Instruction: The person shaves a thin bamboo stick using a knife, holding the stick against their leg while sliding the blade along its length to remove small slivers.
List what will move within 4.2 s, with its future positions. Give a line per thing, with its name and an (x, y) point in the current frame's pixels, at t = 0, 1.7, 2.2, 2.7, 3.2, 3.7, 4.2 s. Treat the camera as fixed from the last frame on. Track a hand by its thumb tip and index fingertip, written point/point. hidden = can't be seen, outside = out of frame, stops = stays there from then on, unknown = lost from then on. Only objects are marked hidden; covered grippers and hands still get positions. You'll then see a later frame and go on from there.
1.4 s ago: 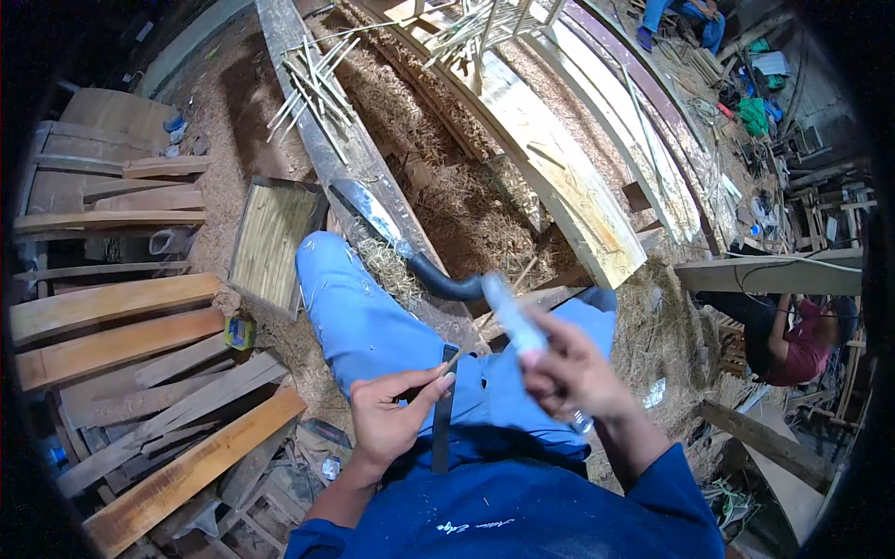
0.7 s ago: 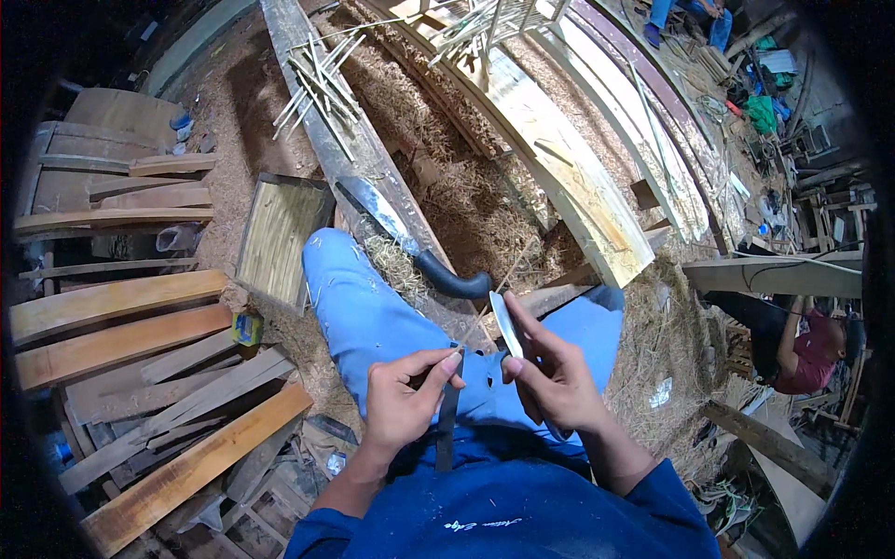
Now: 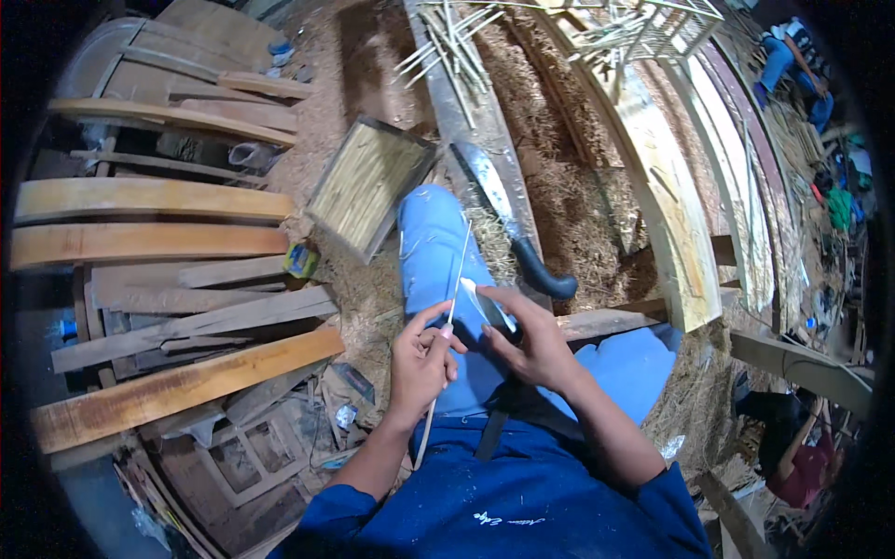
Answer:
small carving knife: (506, 321) (473, 312) (480, 282) (479, 301) (482, 299) (482, 290) (485, 299)
left hand: (453, 330)/(453, 307) (439, 350)/(440, 335) stops
right hand: (493, 330)/(488, 289) (467, 299)/(457, 279) (466, 283)/(459, 264) (468, 290)/(460, 271) stops

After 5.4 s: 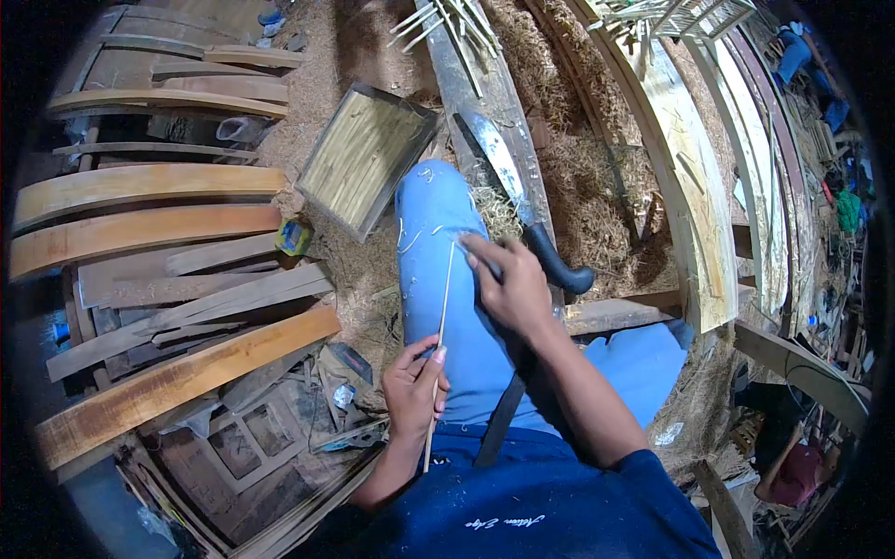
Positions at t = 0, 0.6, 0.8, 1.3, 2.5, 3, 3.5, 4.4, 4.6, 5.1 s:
thin bamboo stick: (439, 352) (437, 332) (438, 331) (444, 333) (443, 331) (443, 336) (440, 326) (441, 313) stops
small carving knife: (492, 267) (481, 335) (480, 333) (489, 322) (480, 301) (481, 296) (506, 279) (482, 334) (487, 322) (481, 331)
left hand: (442, 354)/(441, 341) (438, 311)/(440, 302) (436, 312)/(441, 305) (442, 316)/(444, 306) (441, 317)/(442, 302) (444, 326)/(446, 311) (443, 324)/(437, 297) (440, 309)/(442, 294) (445, 311)/(446, 297) (445, 313)/(449, 301)
right hand: (477, 268)/(468, 247) (476, 333)/(457, 308) (472, 332)/(455, 306) (477, 317)/(461, 291) (469, 298)/(459, 272) (469, 293)/(461, 269) (492, 264)/(493, 230) (480, 336)/(466, 309) (480, 330)/(467, 300) (477, 336)/(463, 307)

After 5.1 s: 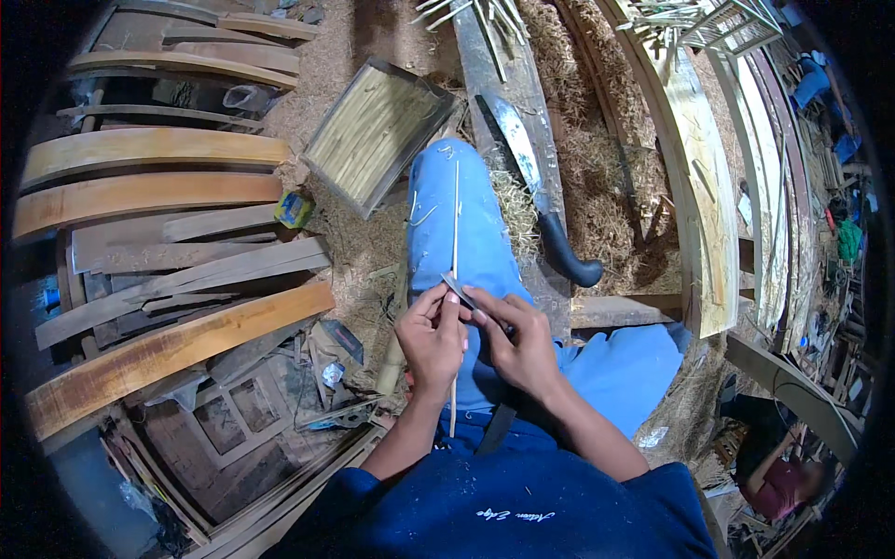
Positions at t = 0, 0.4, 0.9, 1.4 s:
small carving knife: (488, 314) (490, 300) (489, 304) (506, 285)
right hand: (484, 319)/(473, 289) (483, 309)/(474, 279) (481, 300)/(472, 272) (494, 279)/(490, 253)

